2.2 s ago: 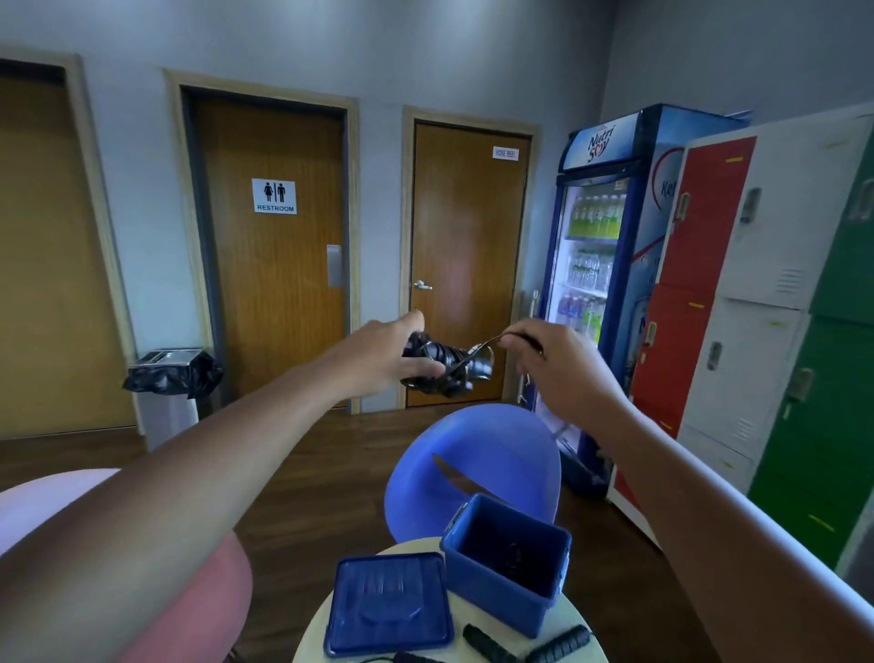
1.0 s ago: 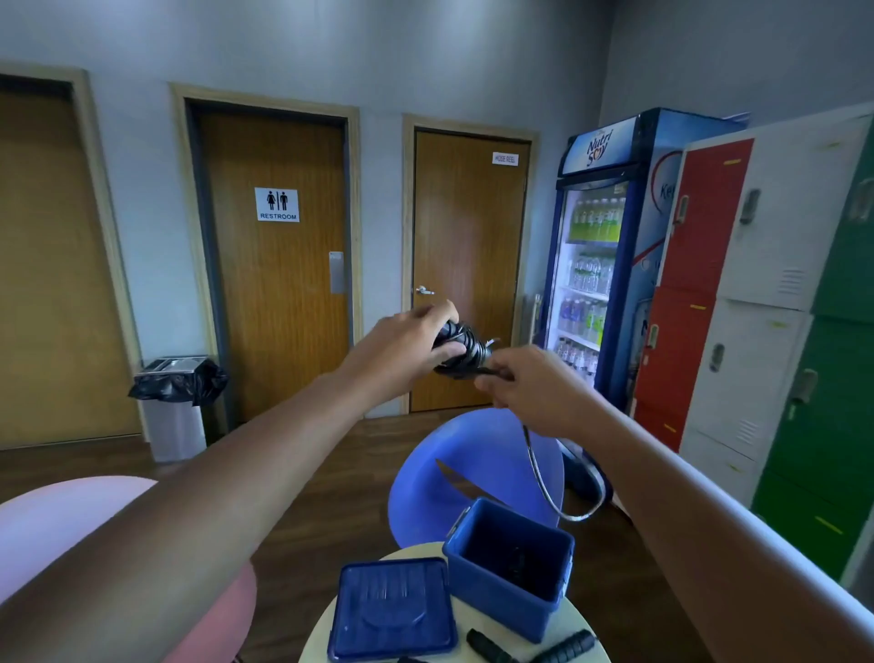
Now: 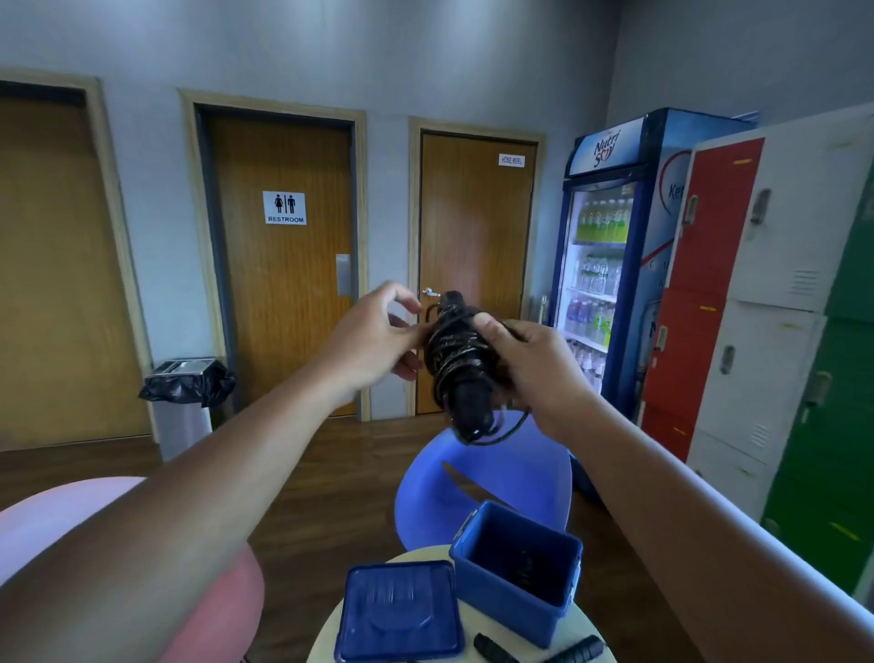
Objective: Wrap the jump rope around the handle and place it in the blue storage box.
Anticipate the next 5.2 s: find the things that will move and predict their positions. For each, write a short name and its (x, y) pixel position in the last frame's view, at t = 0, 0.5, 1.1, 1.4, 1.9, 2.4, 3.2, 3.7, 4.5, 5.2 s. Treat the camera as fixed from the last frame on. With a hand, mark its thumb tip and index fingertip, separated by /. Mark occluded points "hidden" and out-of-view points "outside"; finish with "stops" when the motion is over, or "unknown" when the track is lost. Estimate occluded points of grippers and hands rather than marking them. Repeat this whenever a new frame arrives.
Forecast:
black jump rope: (462, 366) (437, 407) (412, 368) (419, 371) (403, 376) (424, 381) (435, 397) (437, 393) (423, 399) (331, 397)
left hand: (435, 325)/(428, 311) (478, 410)/(476, 363) (411, 347)/(451, 331) (414, 346)/(433, 331) (401, 352)/(412, 337) (420, 350)/(460, 351) (460, 359)/(472, 374) (457, 372)/(458, 327) (431, 367)/(434, 340) (325, 366)/(327, 330)
right hand: (474, 314)/(468, 346) (462, 365)/(469, 389) (488, 342)/(474, 326) (509, 345)/(479, 339) (446, 373)/(474, 405) (481, 349)/(484, 364) (473, 352)/(484, 368) (480, 349)/(482, 362) (461, 324)/(468, 336) (369, 330)/(369, 333)

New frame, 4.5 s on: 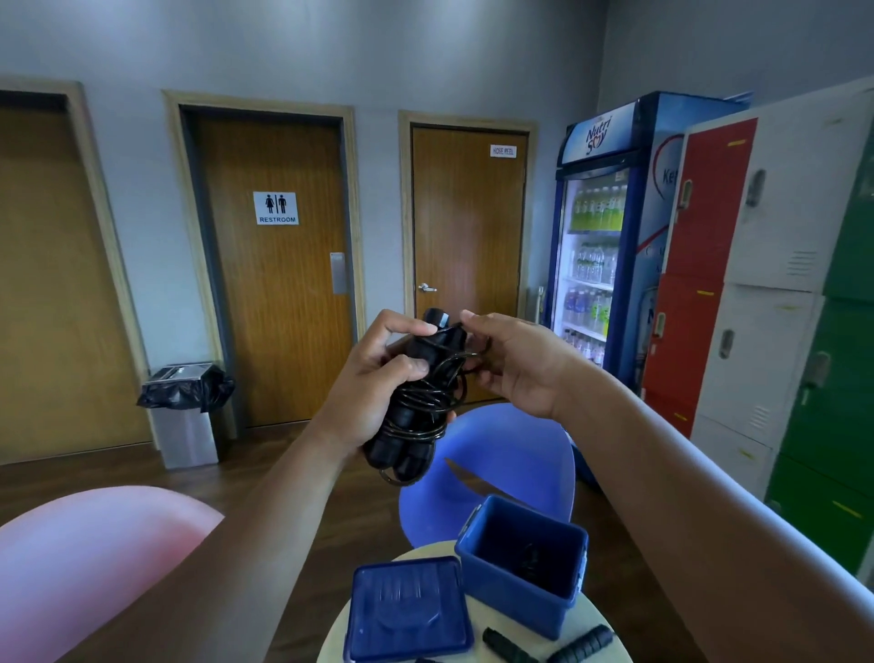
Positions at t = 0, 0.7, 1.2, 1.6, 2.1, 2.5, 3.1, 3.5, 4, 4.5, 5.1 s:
black jump rope: (421, 398) (324, 401) (294, 394) (365, 410) (458, 400) (502, 402) (513, 387) (524, 396) (536, 439) (534, 484) (510, 551)
left hand: (427, 365)/(430, 337) (318, 369)/(317, 331) (270, 322)/(274, 332) (344, 351)/(366, 340) (441, 341)/(457, 353) (487, 349)/(497, 360) (479, 365)/(484, 382) (481, 372)/(485, 395) (525, 411)/(516, 429) (536, 514)/(513, 492) (519, 569)/(488, 555)
right hand: (457, 320)/(465, 331) (363, 329)/(362, 333) (335, 340)/(316, 362) (391, 359)/(367, 371) (470, 348)/(458, 368) (510, 356)/(496, 374) (539, 369)/(536, 370) (560, 363)/(541, 392) (571, 409)/(562, 436) (567, 469)/(563, 489) (581, 544)/(582, 533)

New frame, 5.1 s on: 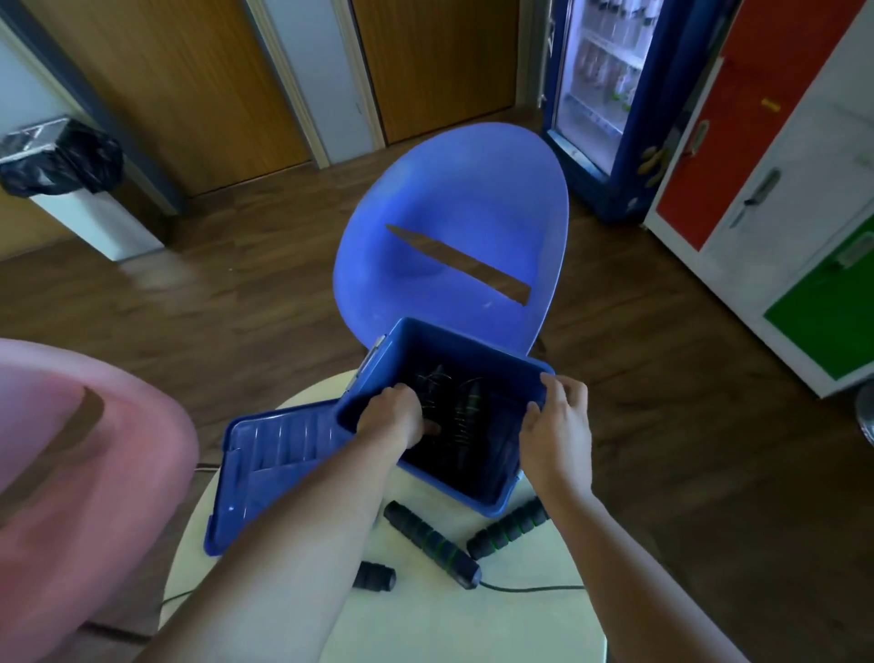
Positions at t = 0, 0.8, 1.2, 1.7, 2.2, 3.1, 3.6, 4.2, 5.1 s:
black jump rope: (429, 401) (437, 401) (443, 404) (436, 397) (431, 403) (452, 414) (442, 417) (442, 417) hidden
jump rope with green-striped handles: (470, 540) (470, 540) (470, 540) (470, 540) (470, 540) (470, 540) (470, 540) (476, 540) outside
left hand: (440, 426)/(400, 402) (487, 427)/(455, 398) (495, 421)/(488, 423) (472, 424)/(482, 415) (429, 414)/(398, 397) (447, 430)/(427, 425) (414, 467)/(404, 469) (444, 540)/(438, 513) outside
right hand: (536, 403)/(544, 377) (536, 406)/(542, 403) (537, 407)/(542, 403) (536, 406)/(539, 404) (535, 407)/(537, 404) (538, 405)/(543, 406) (540, 491)/(532, 497) (540, 556)/(540, 522) outside

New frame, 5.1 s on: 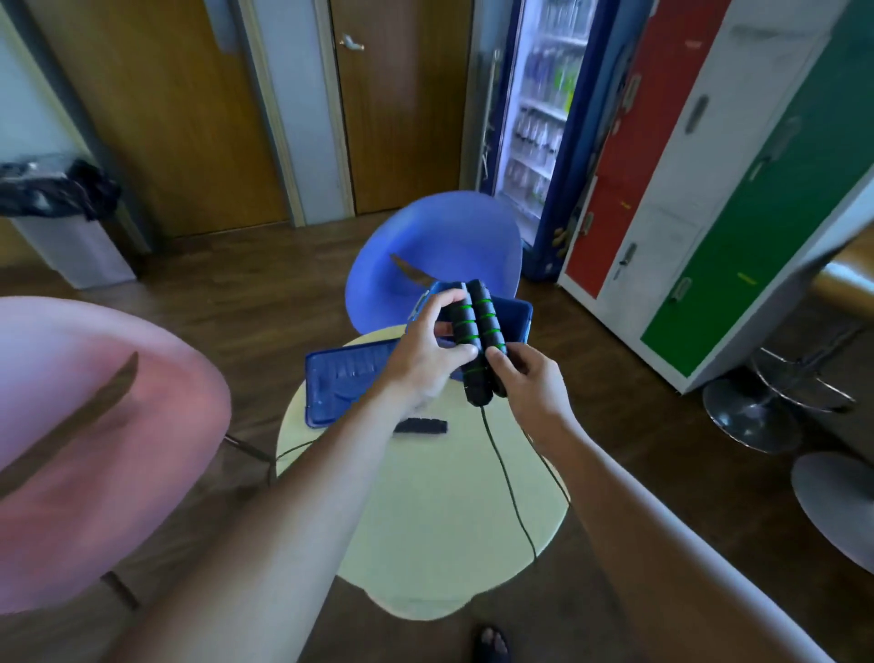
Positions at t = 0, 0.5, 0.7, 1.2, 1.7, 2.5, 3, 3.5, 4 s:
jump rope with green-striped handles: (478, 339) (441, 240) (454, 190) (506, 146) outside (266, 29) outside (285, 105) outside
left hand: (475, 350)/(471, 296) (394, 249)/(420, 160) (395, 193)/(432, 86) (458, 150)/(509, 62) (430, 2)/outside (293, 40)/(252, 28) outside (224, 99)/(269, 75) outside
right hand: (493, 347)/(488, 361) (450, 260)/(449, 256) (470, 205)/(464, 197) (526, 115)/(502, 121) (583, 11)/(575, 59) (406, 100)/(413, 113) (350, 67)/(335, 95) (352, 19)/(354, 49) (319, 117)/(347, 162)

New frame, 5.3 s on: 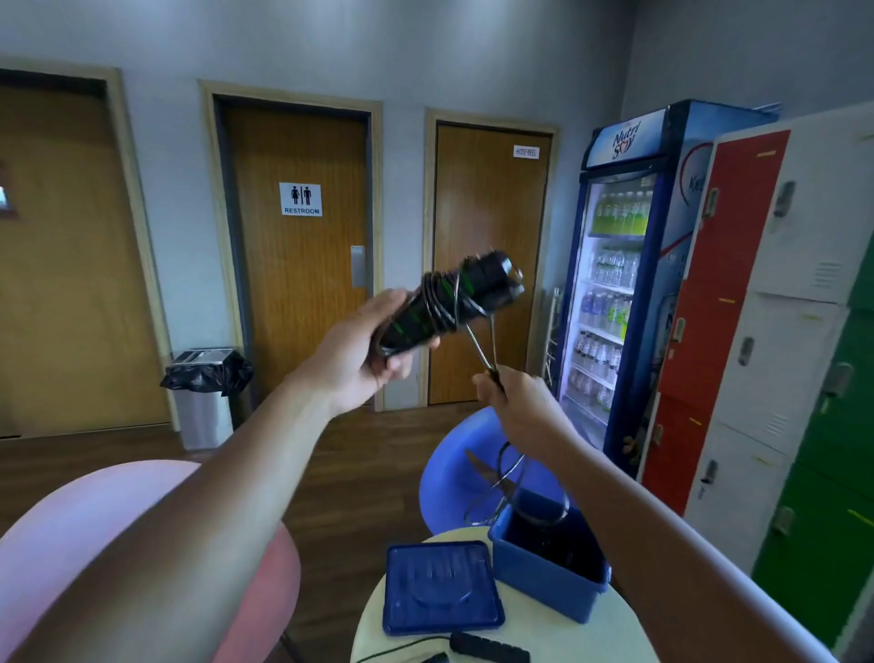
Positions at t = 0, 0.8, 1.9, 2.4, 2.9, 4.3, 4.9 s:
jump rope with green-striped handles: (447, 305) (480, 329) (476, 408) (438, 372) (440, 354) (414, 379) (418, 375)
left hand: (409, 296)/(435, 314) (446, 312)/(461, 328) (461, 418)/(466, 393) (435, 363)/(405, 312) (436, 330)/(428, 317) (423, 347)/(440, 329) (414, 335)/(424, 328)
right hand: (482, 373)/(491, 400) (492, 373)/(494, 392) (526, 323)/(516, 342) (458, 351)/(437, 324) (460, 332)/(460, 306) (455, 313)/(470, 327) (445, 329)/(460, 341)

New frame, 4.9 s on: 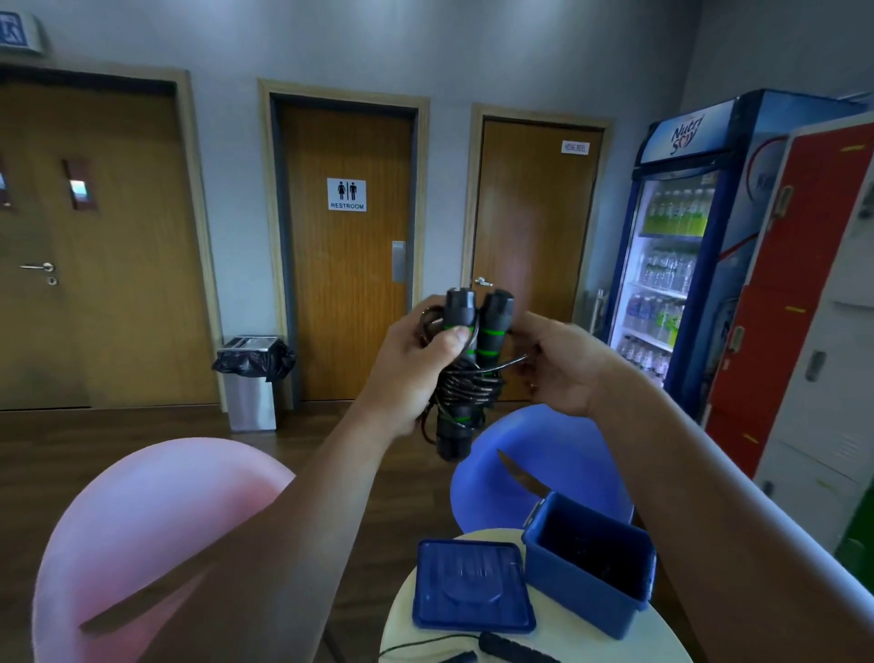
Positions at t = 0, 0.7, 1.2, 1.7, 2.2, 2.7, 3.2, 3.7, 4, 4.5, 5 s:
jump rope with green-striped handles: (468, 372) (447, 348) (457, 376) (454, 402) (466, 403) (479, 413) (477, 396) (461, 387) (465, 375) (453, 393) (487, 410)
left hand: (468, 332)/(478, 325) (426, 290)/(437, 314) (437, 307)/(462, 325) (439, 344)/(442, 359) (445, 337)/(462, 357) (471, 351)/(481, 376) (466, 344)/(469, 361) (442, 331)/(454, 348) (448, 356)/(458, 368) (443, 369)/(448, 383) (442, 370)/(445, 417)
right hand: (496, 327)/(511, 340) (485, 359)/(449, 344) (480, 348)/(464, 345) (489, 355)/(483, 348) (496, 364)/(464, 372) (507, 360)/(472, 389) (501, 342)/(465, 365) (489, 344)/(455, 354) (505, 345)/(478, 354) (496, 358)/(485, 357) (540, 376)/(527, 401)

